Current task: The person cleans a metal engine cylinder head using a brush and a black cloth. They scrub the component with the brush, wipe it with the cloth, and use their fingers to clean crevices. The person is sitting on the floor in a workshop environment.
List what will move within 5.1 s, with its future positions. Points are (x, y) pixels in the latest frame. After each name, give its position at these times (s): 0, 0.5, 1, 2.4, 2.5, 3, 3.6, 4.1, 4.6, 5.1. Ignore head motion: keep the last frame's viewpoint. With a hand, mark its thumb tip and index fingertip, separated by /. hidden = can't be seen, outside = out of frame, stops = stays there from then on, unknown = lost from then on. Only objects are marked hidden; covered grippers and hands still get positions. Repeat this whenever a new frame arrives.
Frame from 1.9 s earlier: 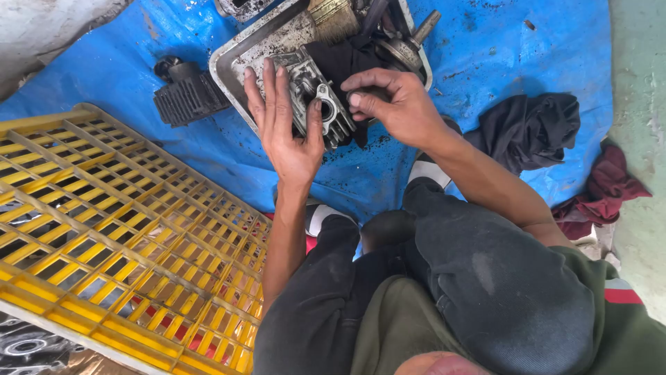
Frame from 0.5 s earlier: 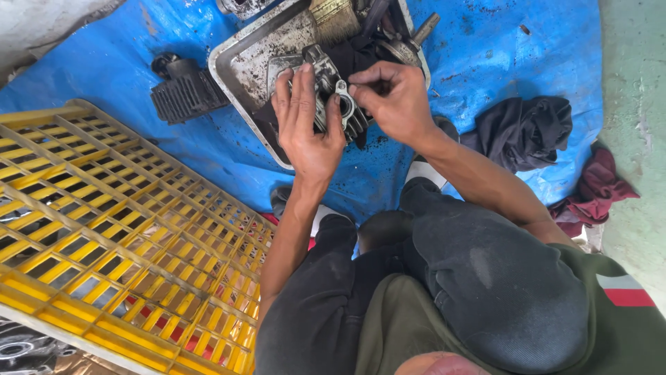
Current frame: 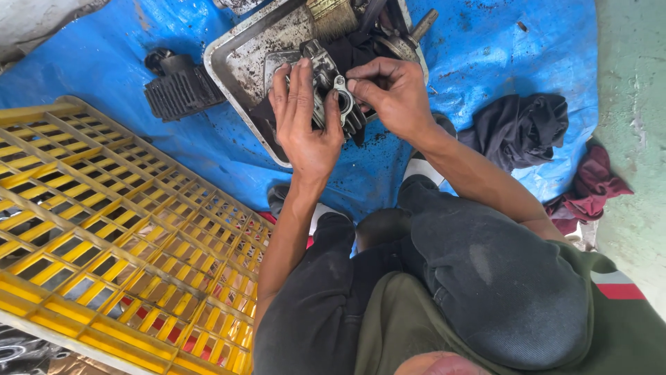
small dark scraper piece: (355, 80) (355, 79) (356, 83) (352, 82) (352, 82) (352, 82) (351, 81) (354, 50) (366, 74) (359, 89)
left hand: (332, 92)/(306, 61) (332, 93)/(311, 63) (332, 95)/(309, 65) (329, 95)/(302, 64) (329, 95)/(299, 62) (330, 94)/(298, 62) (328, 92)/(294, 59) (329, 95)/(292, 62) (327, 95)/(289, 62) (327, 95)/(285, 62)
right hand: (352, 83)/(350, 77) (351, 83)/(351, 78) (351, 86)/(350, 84) (346, 84)/(345, 79) (348, 86)/(346, 81) (348, 87)/(347, 83) (347, 84)/(347, 80) (356, 49)/(353, 41) (370, 80)/(356, 68) (363, 85)/(354, 88)

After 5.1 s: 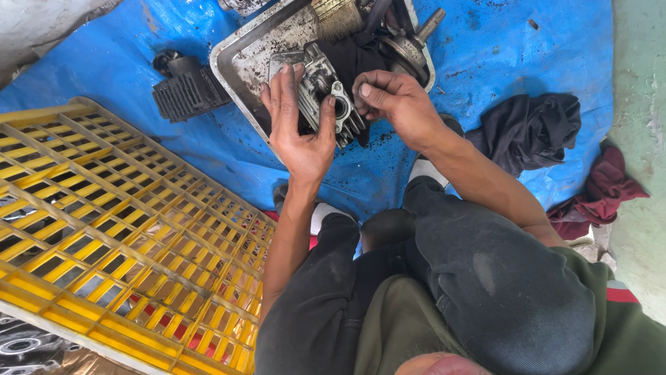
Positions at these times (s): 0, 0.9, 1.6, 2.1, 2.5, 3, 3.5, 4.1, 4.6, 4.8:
small dark scraper piece: (361, 92) (362, 78) (361, 81) (372, 78) (356, 94) (358, 95) (358, 86) (357, 88) (355, 81) (354, 79)
right hand: (365, 87)/(356, 90) (367, 84)/(353, 68) (364, 83)/(358, 71) (365, 85)/(360, 64) (359, 96)/(351, 87) (359, 99)/(356, 87) (355, 97)/(349, 67) (354, 93)/(352, 85) (354, 85)/(353, 78) (354, 83)/(351, 77)

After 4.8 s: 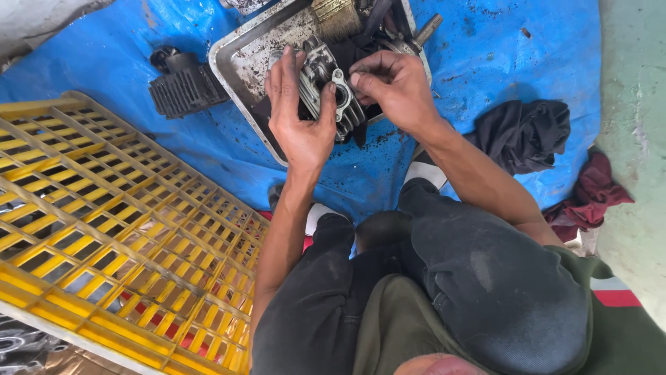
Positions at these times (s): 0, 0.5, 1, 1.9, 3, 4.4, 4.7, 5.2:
right hand: (356, 77)/(353, 72) (346, 71)/(345, 68) (344, 74)/(344, 71) (344, 69)/(344, 66) (346, 73)/(346, 71) (345, 66)/(345, 62) (345, 74)/(347, 71) (343, 73)/(344, 69)

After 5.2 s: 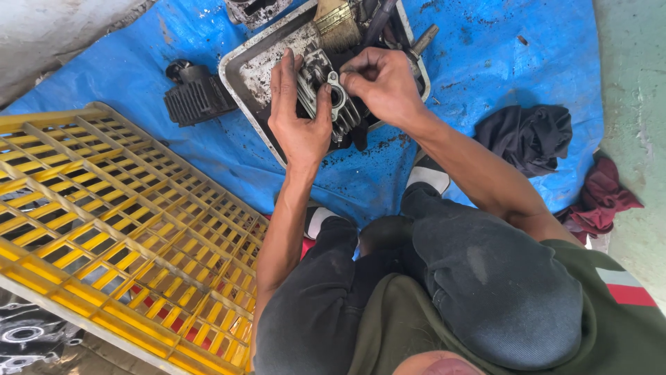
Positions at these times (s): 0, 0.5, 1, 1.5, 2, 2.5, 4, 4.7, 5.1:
left hand: (323, 86)/(286, 49) (324, 87)/(282, 49) (324, 86)/(283, 47) (324, 88)/(283, 48) (315, 86)/(275, 46) (315, 81)/(275, 40) (319, 84)/(281, 45) stops

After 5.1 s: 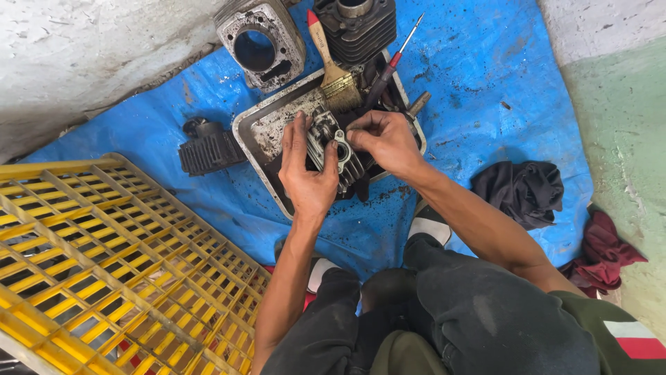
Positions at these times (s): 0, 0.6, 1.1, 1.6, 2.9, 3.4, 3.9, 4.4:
finned metal cylinder head: (331, 150) (329, 153) (318, 160) stops
small dark scraper piece: (352, 131) (349, 119) (334, 145) (332, 146) (334, 145) (337, 148) (342, 156) (339, 150)
left hand: (331, 143)/(299, 110) (329, 146)/(295, 115) (314, 159)/(272, 129) stops
right hand: (351, 135)/(350, 131) (356, 115)/(352, 112) (340, 145)/(333, 139) (336, 148)/(330, 143) (334, 149)/(331, 145) (337, 153)/(335, 149) (341, 160)/(340, 156) (338, 156)/(337, 151)

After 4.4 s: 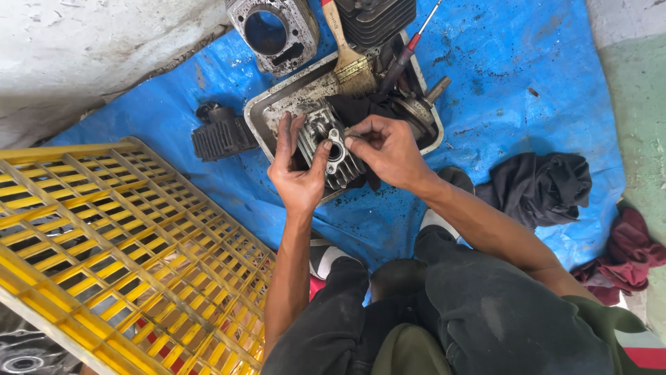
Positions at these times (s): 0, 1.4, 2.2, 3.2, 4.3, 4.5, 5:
small dark scraper piece: (351, 136) (346, 128) (347, 123) (345, 137) (395, 68) hidden hidden
right hand: (350, 142)/(348, 137) (345, 132)/(345, 128) (351, 123)/(346, 113) (349, 134)/(344, 129) (399, 73)/(399, 61) (388, 68)/(383, 64) (349, 77)/(370, 69)

